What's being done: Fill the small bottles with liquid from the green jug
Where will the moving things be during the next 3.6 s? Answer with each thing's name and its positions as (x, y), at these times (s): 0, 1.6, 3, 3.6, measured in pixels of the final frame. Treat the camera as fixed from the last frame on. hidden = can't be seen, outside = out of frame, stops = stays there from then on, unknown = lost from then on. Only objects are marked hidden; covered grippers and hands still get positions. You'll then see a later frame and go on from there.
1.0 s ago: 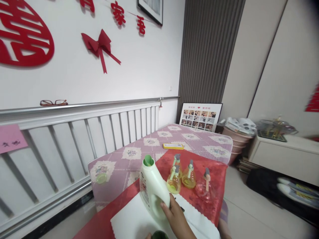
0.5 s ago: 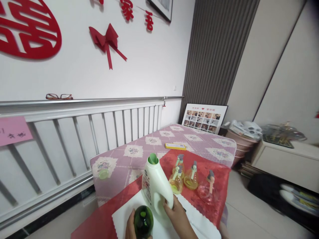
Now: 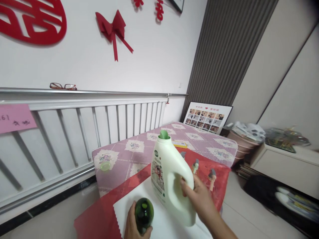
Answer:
pale green jug: (171, 181) hidden hidden (181, 212)

